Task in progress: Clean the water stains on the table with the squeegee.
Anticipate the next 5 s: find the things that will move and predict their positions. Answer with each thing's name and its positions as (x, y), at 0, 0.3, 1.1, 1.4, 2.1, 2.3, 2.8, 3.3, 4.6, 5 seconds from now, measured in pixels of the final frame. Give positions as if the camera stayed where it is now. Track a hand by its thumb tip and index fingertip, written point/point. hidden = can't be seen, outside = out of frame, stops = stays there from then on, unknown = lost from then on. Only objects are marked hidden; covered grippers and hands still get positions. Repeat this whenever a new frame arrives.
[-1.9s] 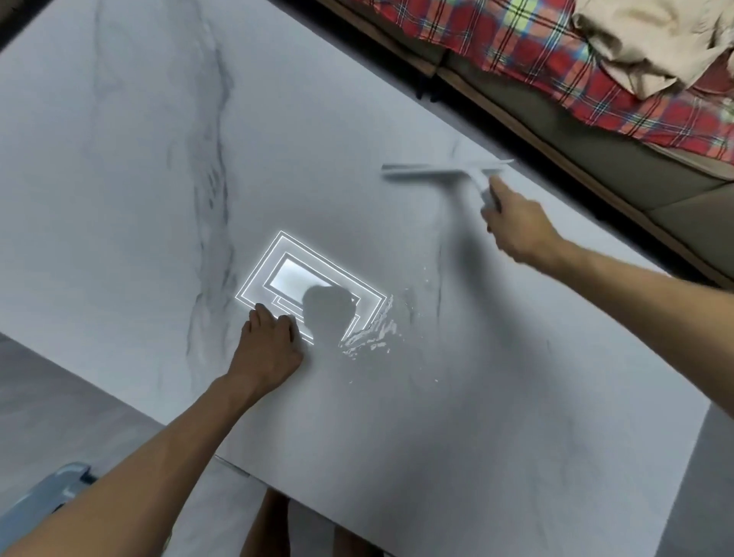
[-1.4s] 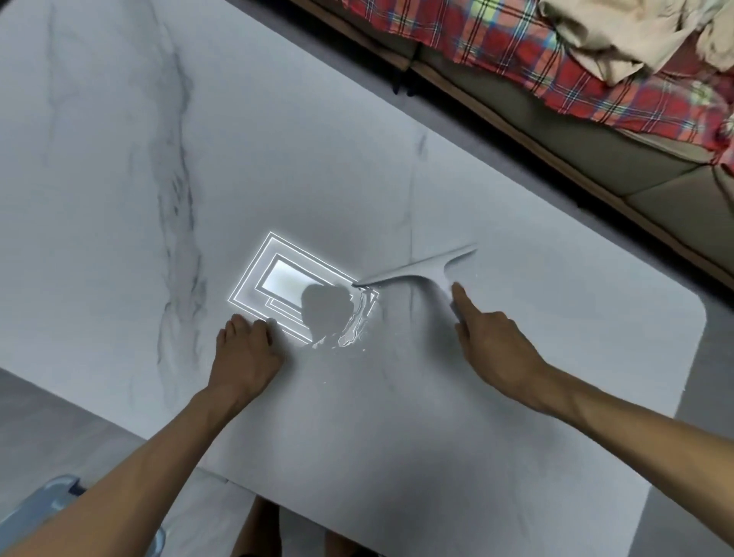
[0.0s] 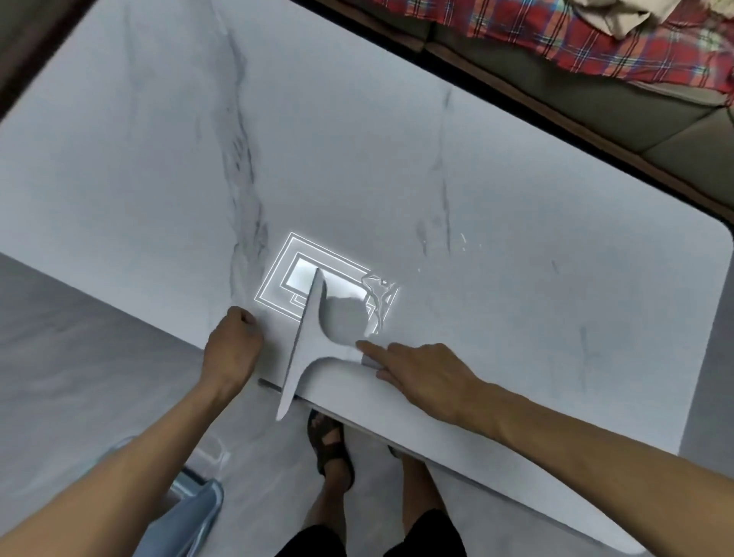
white squeegee: (318, 347) (289, 365) (425, 399) (396, 413) (413, 415) (336, 391) (487, 270) (534, 130) (562, 204) (626, 173)
left hand: (249, 330)/(253, 323) (262, 354)/(262, 348) (333, 372)/(336, 358) (325, 384)/(326, 370) (311, 369)/(309, 366) (296, 354)/(297, 351) (343, 294)/(345, 299) (391, 289)/(387, 278) (411, 291)/(400, 270) (409, 290)/(410, 280)
right hand: (379, 371)/(360, 338) (354, 361)/(324, 344) (480, 411)/(451, 391) (452, 412)/(423, 396) (452, 408)/(429, 394) (380, 375)/(361, 367) (536, 274)/(520, 267) (535, 134)/(525, 153) (582, 242)/(579, 223) (632, 188)/(618, 195)

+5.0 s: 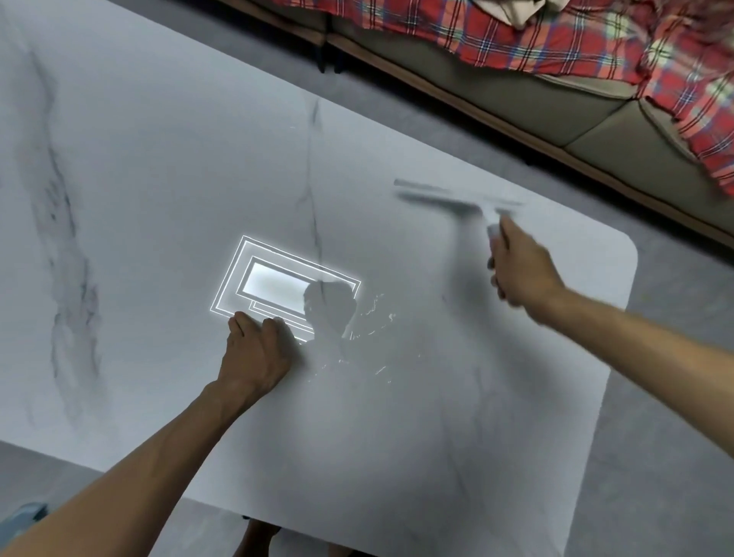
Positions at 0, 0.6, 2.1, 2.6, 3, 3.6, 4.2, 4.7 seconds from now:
white squeegee: (487, 207) (445, 289) (241, 488) (347, 414) (469, 435) (359, 517) outside (493, 547)
left hand: (264, 353)/(271, 337) (291, 363)/(285, 338) (164, 466)/(165, 447) (233, 476)/(233, 458) (292, 460)/(289, 449) (267, 493)/(261, 471) (275, 514)/(272, 496) (359, 547)/(353, 526)
right hand: (492, 226)/(486, 231) (455, 307)/(445, 316) (299, 502)/(278, 469) (403, 438)/(385, 409) (524, 481)/(510, 443) (413, 533)/(392, 503) outside/(362, 553) outside/(528, 528)

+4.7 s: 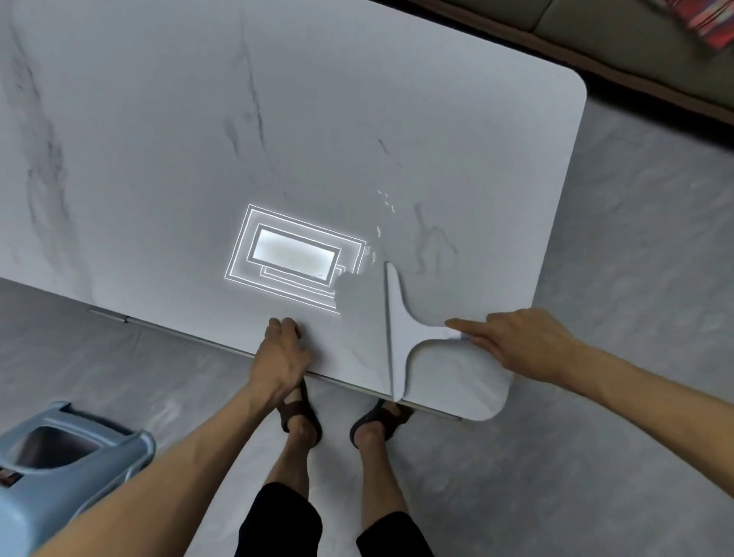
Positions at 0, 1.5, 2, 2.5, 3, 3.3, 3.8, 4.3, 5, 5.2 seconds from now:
white squeegee: (415, 332) (305, 331) (467, 257) (471, 16) (407, 134) (456, 157) (471, 81) (541, 81) (518, 169) (575, 70)
left hand: (299, 350)/(296, 337) (247, 324)/(246, 315) (320, 286)/(314, 290) (332, 235)/(327, 224) (328, 230)/(333, 216) (336, 232)/(336, 220) (341, 223)/(339, 214) (374, 238)/(372, 224) (383, 235)/(379, 233) (383, 239)/(378, 238)
right hand: (471, 333)/(449, 315) (349, 317)/(327, 310) (527, 261)/(503, 242) (476, 45)/(471, 30) (456, 176)/(443, 145) (512, 182)/(494, 153) (482, 136)/(484, 101) (547, 111)/(547, 93) (534, 188)/(541, 168) (567, 104)/(583, 80)

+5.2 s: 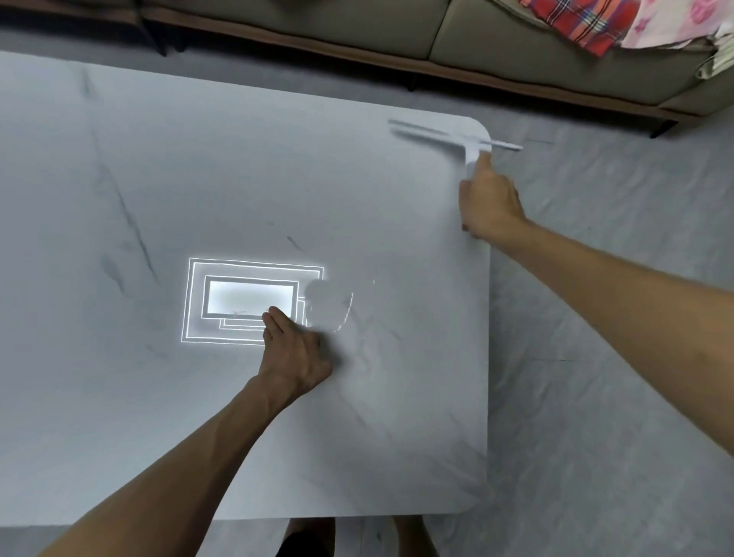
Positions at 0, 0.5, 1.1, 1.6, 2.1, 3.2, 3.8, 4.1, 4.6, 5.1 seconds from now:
white squeegee: (471, 146) (451, 284) (408, 229) (464, 354) (461, 283) (378, 480) (450, 473) (518, 442) (468, 493) (435, 439)
left hand: (316, 357)/(311, 350) (314, 357)/(310, 352) (307, 413)/(299, 407) (358, 482)/(344, 472) (304, 495)/(298, 492) (291, 518)/(288, 505) (359, 523)/(354, 495) (369, 515)/(356, 486) (353, 515)/(350, 498) (366, 510)/(367, 490)
right hand: (472, 184)/(483, 152) (456, 349)/(469, 300) (427, 280)/(425, 231) (526, 395)/(500, 357) (458, 307)/(452, 289) (446, 483)/(412, 466) (523, 464)/(490, 451) (586, 437)/(555, 425) (520, 472)/(486, 465) (490, 417)/(461, 411)

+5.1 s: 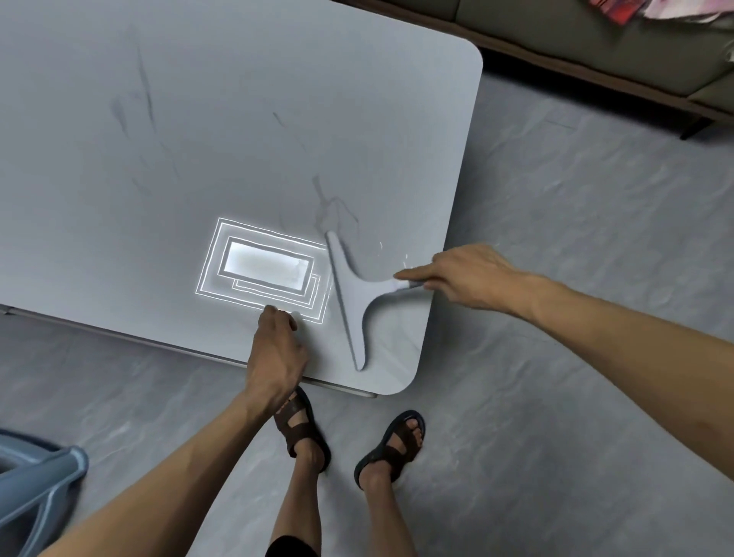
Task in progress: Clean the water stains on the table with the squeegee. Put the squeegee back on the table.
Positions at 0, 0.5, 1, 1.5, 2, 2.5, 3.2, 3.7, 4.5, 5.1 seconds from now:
white squeegee: (365, 292) (496, 246) (454, 174) (472, 278) (347, 371) (469, 300) (364, 244) hidden hidden outside
left hand: (289, 348)/(294, 332) (331, 332)/(326, 319) (335, 337)/(326, 319) (336, 341)/(328, 322) (286, 330)/(288, 325) (304, 343)/(306, 336) (229, 401)/(241, 404) unknown
right hand: (421, 279)/(394, 270) (555, 254)/(536, 237) (462, 211)/(464, 188) (530, 317)/(510, 284) (413, 357)/(371, 352) (534, 305)/(502, 290) (407, 344)/(396, 358) unknown

